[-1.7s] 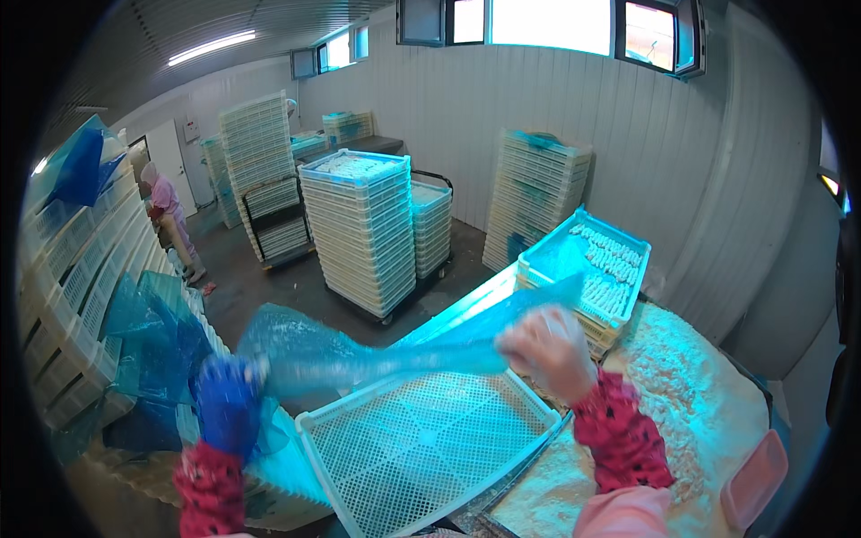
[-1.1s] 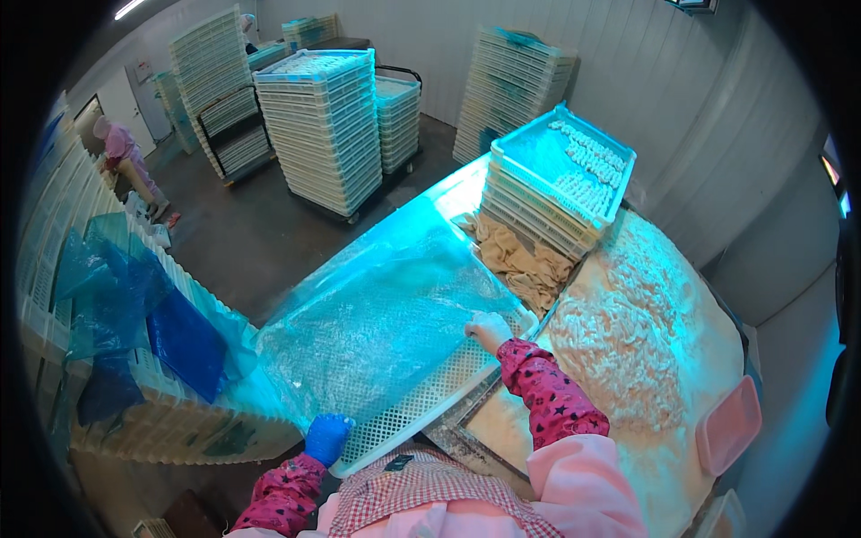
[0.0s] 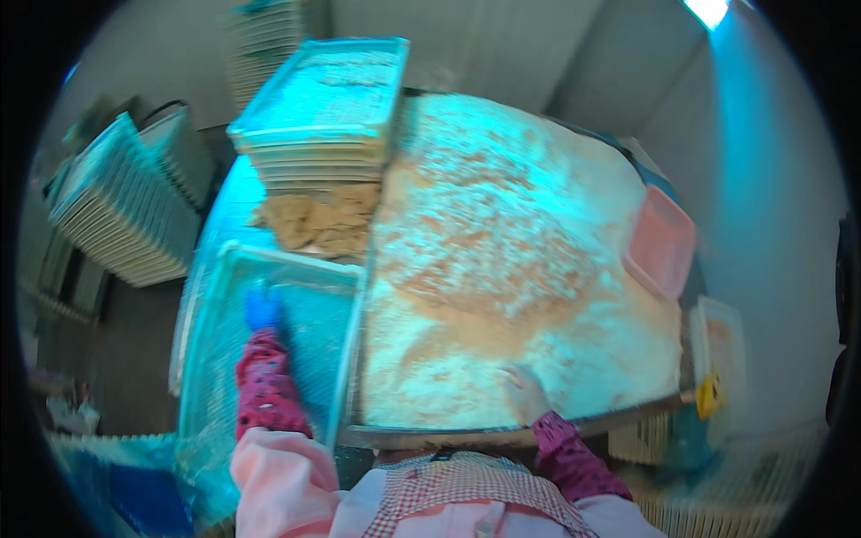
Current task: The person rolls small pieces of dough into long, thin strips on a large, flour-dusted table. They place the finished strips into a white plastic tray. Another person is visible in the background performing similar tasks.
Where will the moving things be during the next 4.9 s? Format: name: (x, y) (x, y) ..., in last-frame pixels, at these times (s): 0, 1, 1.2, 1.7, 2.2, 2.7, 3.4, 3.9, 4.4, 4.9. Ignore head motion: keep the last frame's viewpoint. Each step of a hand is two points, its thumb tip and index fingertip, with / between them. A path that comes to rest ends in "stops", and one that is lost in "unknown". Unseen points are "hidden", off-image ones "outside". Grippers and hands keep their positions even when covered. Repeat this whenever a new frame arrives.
rolled dough strip: hidden hidden (510, 373) (488, 359) (474, 371) (458, 384) (428, 364) (459, 351) (514, 347) (512, 353)
left hand: (276, 290)/(260, 281) (448, 347)/(448, 336) (494, 379)/(502, 369) (473, 367)/(481, 357) (415, 338)/(417, 326) (438, 370)/(451, 361) (418, 356)/(424, 345) (448, 351)/(450, 328) (516, 405)/(510, 356) (507, 373)/(505, 342)
right hand: (499, 386)/(502, 367) (552, 364)/(552, 352) (526, 383)/(525, 368) (492, 362)/(493, 353) (484, 383)/(482, 381) (538, 358)/(531, 350) (489, 376)/(491, 367) (459, 385)/(456, 358) (510, 397)/(512, 349) (527, 392)/(535, 345)

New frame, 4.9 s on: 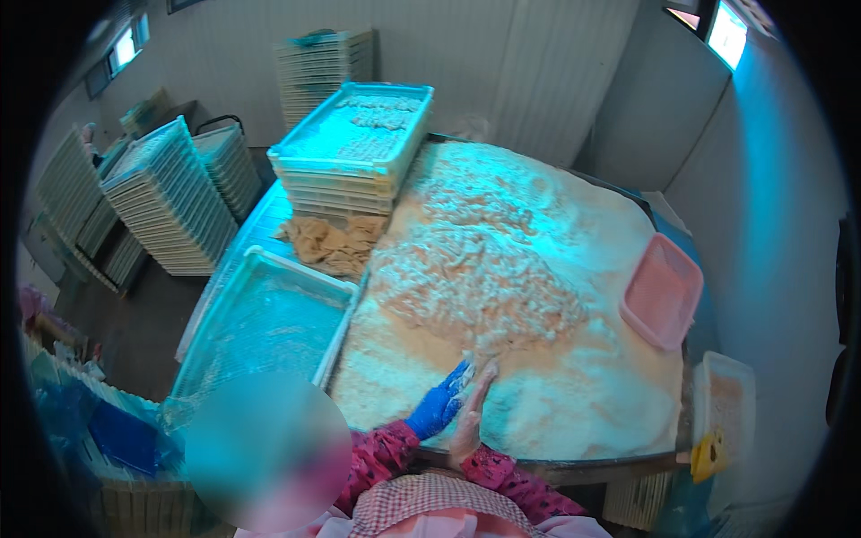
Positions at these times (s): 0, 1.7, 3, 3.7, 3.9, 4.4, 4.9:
rolled dough strip: (471, 377) (337, 321) stops
rolled dough strip: hidden hidden (425, 380) (444, 380) (441, 368) (422, 353) (463, 395)
left hand: (465, 396)/(469, 367) (362, 341)/(357, 315) (433, 399)/(434, 375) (446, 399)/(442, 366) (447, 398)/(447, 365) (422, 352)/(426, 345) (449, 398)/(465, 390)
right hand: (471, 413)/(493, 371) (483, 275)/(481, 268) (525, 412)/(520, 399) (520, 411)/(516, 394) (518, 405)/(518, 388) (492, 402)/(493, 385) (464, 397)/(472, 368)

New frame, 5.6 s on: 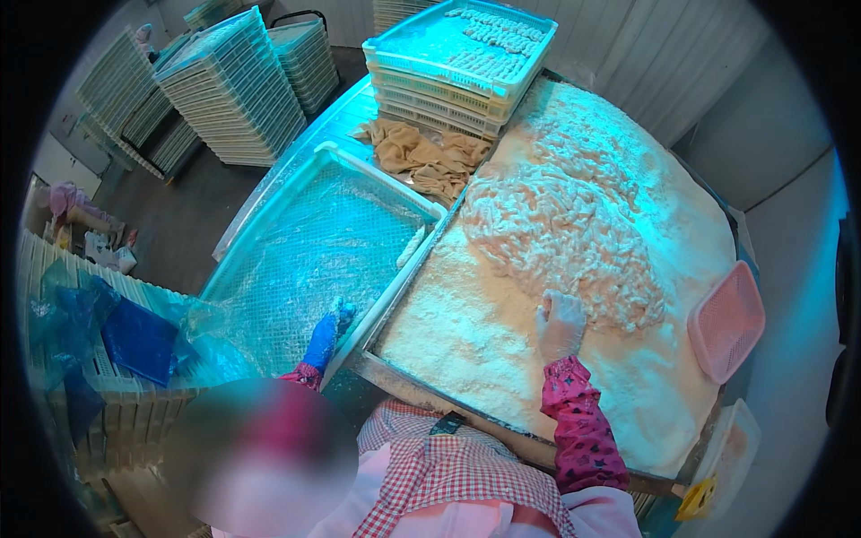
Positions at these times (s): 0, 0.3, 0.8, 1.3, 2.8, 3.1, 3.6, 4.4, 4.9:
rolled dough strip: hidden hidden (499, 363) (528, 356) (530, 370) (493, 352) (404, 231) (391, 248) (391, 248)
rolled dough strip: hidden hidden hidden hidden hidden hidden hidden (537, 361) (577, 374)
left hand: (337, 307)/(349, 306) (342, 304)/(343, 289) (494, 373)/(504, 353) (524, 372)/(535, 359) (530, 378)/(539, 360) (476, 326)/(503, 327) (425, 247)/(428, 230) (523, 382)/(542, 350) (552, 380)/(564, 362)
right hand: (541, 311)/(548, 298) (561, 301)/(563, 299) (550, 369)/(560, 353) (563, 336)/(569, 330) (532, 368)/(549, 340) (521, 360)/(531, 331) (563, 392)/(570, 372) (569, 396)/(576, 379) (593, 388)/(607, 370)

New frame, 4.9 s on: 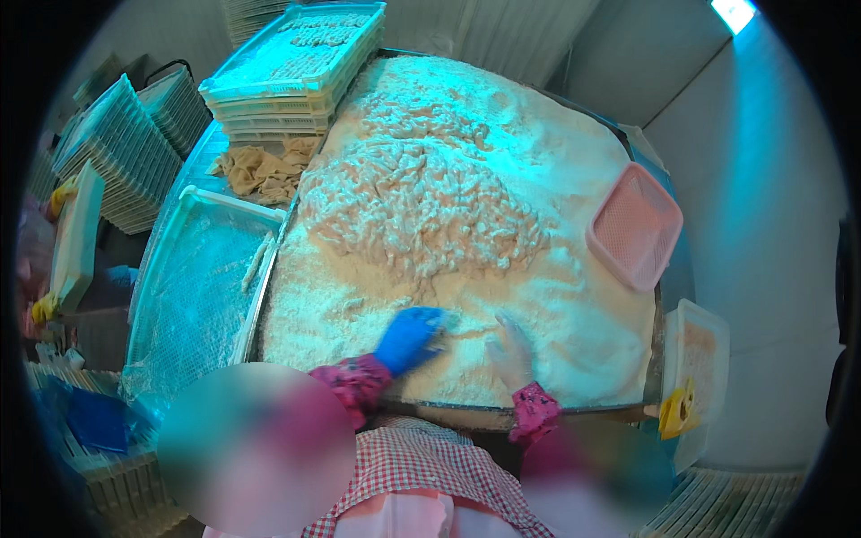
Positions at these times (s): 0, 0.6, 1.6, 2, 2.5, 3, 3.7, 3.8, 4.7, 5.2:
rolled dough strip: (459, 330) (406, 348) (234, 338) stops
rolled dough strip: hidden hidden (402, 312) (364, 299) (382, 319) (387, 328) (352, 335) (353, 335) (409, 322) (410, 324)
left hand: (440, 343)/(445, 322) (395, 328)/(415, 331) (385, 325)/(388, 312) (366, 302)/(373, 292) (381, 323)/(397, 301) (386, 338)/(392, 319) (340, 312)/(361, 302) (339, 311)/(361, 301) (410, 341)/(415, 293) (410, 325)/(416, 304)
right hand: (488, 340)/(497, 317) (437, 300)/(448, 281) (425, 351)/(427, 331) (444, 359)/(439, 340) (387, 351)/(384, 323) (368, 341)/(358, 311) (464, 333)/(464, 320) (467, 330)/(467, 317) (414, 365)/(421, 307) (435, 341)/(456, 299)

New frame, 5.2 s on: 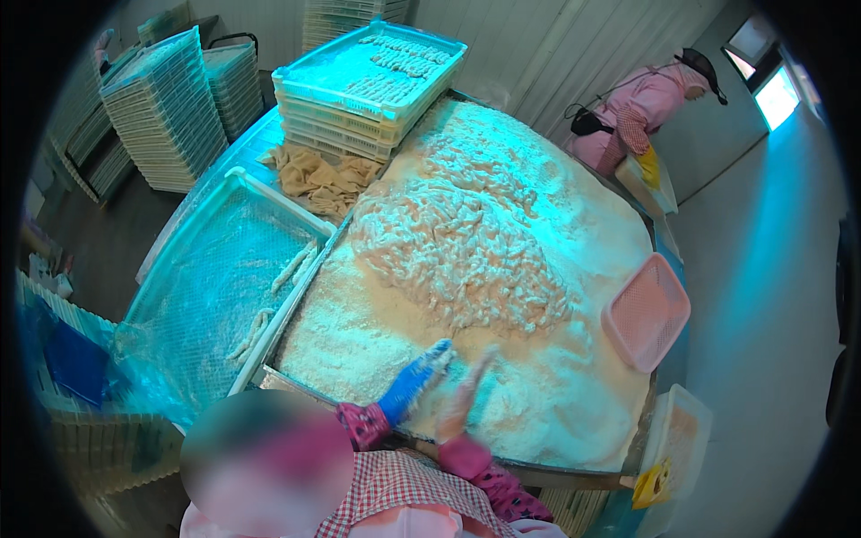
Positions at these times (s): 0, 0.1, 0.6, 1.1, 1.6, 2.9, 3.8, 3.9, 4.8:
rolled dough strip: (439, 366) (443, 368) (298, 359) (221, 411) hidden hidden (218, 395) stops
rolled dough strip: hidden hidden hidden hidden (419, 357) (460, 368) (372, 351) (343, 345) (258, 329)
left hand: (437, 367)/(443, 347) (447, 381)/(453, 348) (277, 341)/(298, 325) (209, 403)/(217, 392) (405, 390)/(419, 361) (429, 376)/(442, 360) (345, 327)/(374, 326) (310, 324)/(338, 318) (387, 347)/(395, 330)
right hand: (466, 387)/(487, 352) (443, 394)/(463, 358) (441, 284)/(453, 267) (472, 283)/(477, 276) (462, 374)/(476, 350) (483, 390)/(488, 375) (474, 305)/(490, 288) (491, 298)/(504, 285) (444, 387)/(451, 365)

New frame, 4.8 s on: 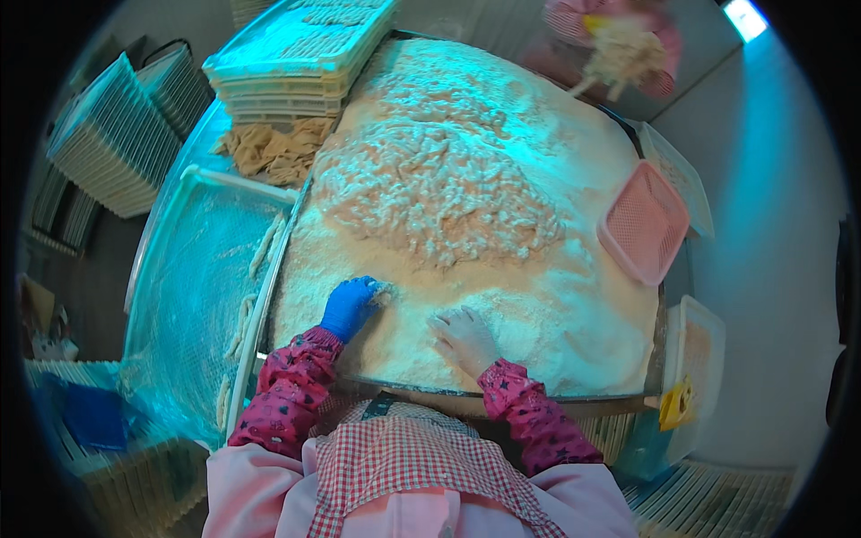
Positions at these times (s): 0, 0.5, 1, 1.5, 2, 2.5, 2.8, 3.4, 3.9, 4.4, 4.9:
rolled dough strip: (382, 292) (402, 307) (424, 309) (331, 311) (213, 396) (212, 387) stops
rolled dough strip: hidden hidden hidden hidden hidden hidden (471, 336) (394, 304) (413, 313) (450, 308) (344, 296)
left hand: (379, 304)/(384, 285) (386, 297)/(399, 278) (392, 325)/(395, 290) (311, 298)/(335, 288) (198, 399)/(202, 387) (361, 332)/(356, 310) (458, 348)/(472, 333) (394, 318)/(397, 306) (393, 319)/(399, 292) (441, 320)/(441, 305) (306, 272)/(336, 259)
right hand: (447, 334)/(450, 310) (411, 341)/(405, 317) (400, 320)/(401, 282) (463, 247)/(477, 228) (481, 248)/(485, 237) (474, 319)/(478, 309) (476, 257)/(481, 247) (487, 318)/(498, 301) (466, 335)/(462, 313) (483, 312)/(488, 285) (493, 267)/(503, 255)

